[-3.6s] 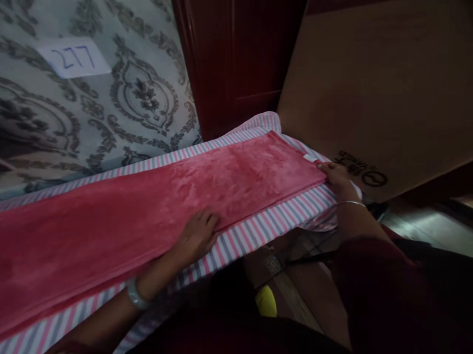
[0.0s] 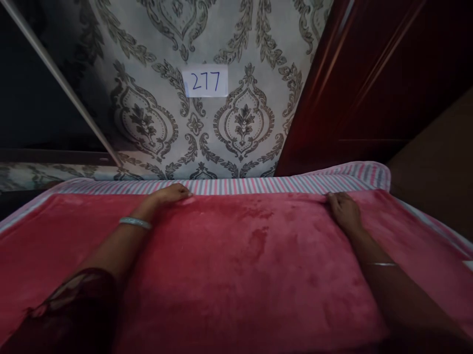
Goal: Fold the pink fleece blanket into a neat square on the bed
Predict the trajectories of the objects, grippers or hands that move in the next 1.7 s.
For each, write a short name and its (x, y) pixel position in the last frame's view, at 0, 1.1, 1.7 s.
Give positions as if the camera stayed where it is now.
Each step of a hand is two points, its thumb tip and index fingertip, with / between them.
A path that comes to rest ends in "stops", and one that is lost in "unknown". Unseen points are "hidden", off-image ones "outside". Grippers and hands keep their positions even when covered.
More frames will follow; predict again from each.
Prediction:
left hand: (192, 195)/(180, 198) (192, 191)/(189, 196) (192, 191)/(187, 197)
right hand: (328, 195)/(323, 201) (272, 198)/(275, 203) (271, 194)/(278, 198)

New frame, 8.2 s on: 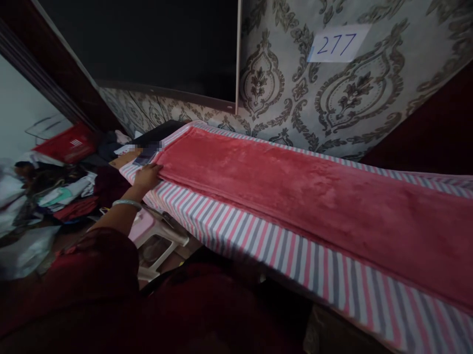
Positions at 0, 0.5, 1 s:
pink fleece blanket: (307, 192) (294, 188) (287, 184)
left hand: (157, 176)/(162, 167) (216, 191)/(221, 188) (213, 195)/(220, 196)

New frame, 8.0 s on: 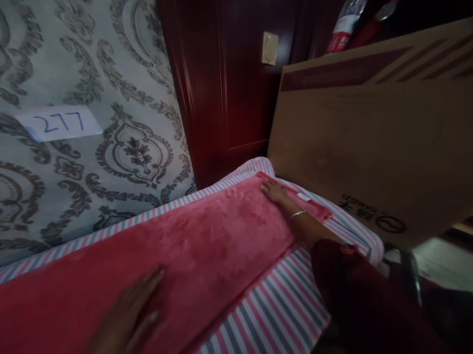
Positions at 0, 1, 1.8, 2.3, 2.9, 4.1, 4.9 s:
pink fleece blanket: (159, 265) (168, 257) (124, 323) stops
left hand: (148, 309)/(157, 273) (140, 248)/(140, 233) (140, 245)/(136, 232) (147, 244)/(140, 232) (145, 243)/(141, 229) (148, 244)/(143, 232) (35, 320)/(34, 301)
right hand: (262, 186)/(263, 182) (265, 174)/(268, 177) (257, 185)/(255, 180) (257, 186)/(255, 182) (159, 240)/(154, 229) (258, 189)/(257, 187) (156, 266)/(162, 249)

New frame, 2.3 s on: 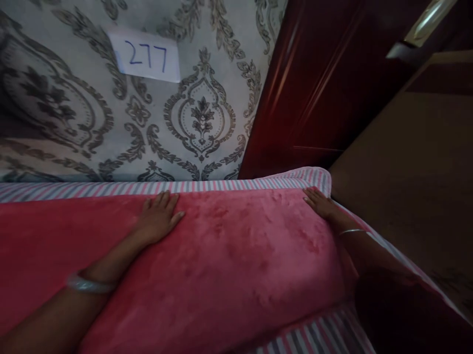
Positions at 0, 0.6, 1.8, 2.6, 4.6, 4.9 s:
left hand: (179, 212)/(175, 196) (178, 210)/(177, 194) (182, 213)/(178, 198) (78, 245)/(80, 224) outside unknown
right hand: (306, 196)/(303, 190) (194, 215)/(190, 200) (308, 201)/(304, 197) (184, 238)/(191, 222) (182, 249)/(186, 231) outside/(182, 314)

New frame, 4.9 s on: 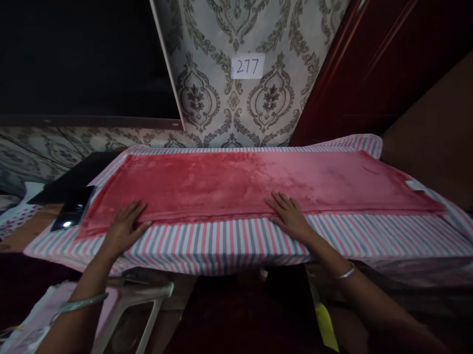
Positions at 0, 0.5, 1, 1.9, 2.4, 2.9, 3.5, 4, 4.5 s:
pink fleece blanket: (244, 184) (244, 184) (244, 184) (254, 187) (253, 187) (275, 184) (275, 185) (271, 186) (277, 188)
left hand: (148, 220)/(148, 204) (143, 222)/(149, 211) (144, 229)/(148, 218) (90, 224)/(84, 235) (126, 175)/(122, 179) (227, 203)/(229, 202) (226, 201)/(231, 196) (225, 203)/(230, 194) (233, 210)/(242, 197)
right hand: (268, 214)/(264, 200) (280, 212)/(269, 204) (276, 213)/(271, 209) (274, 214)/(269, 208) (273, 212)/(267, 206) (273, 210)/(265, 205) (236, 169)/(235, 166) (219, 158)/(217, 147) (231, 162)/(236, 150)

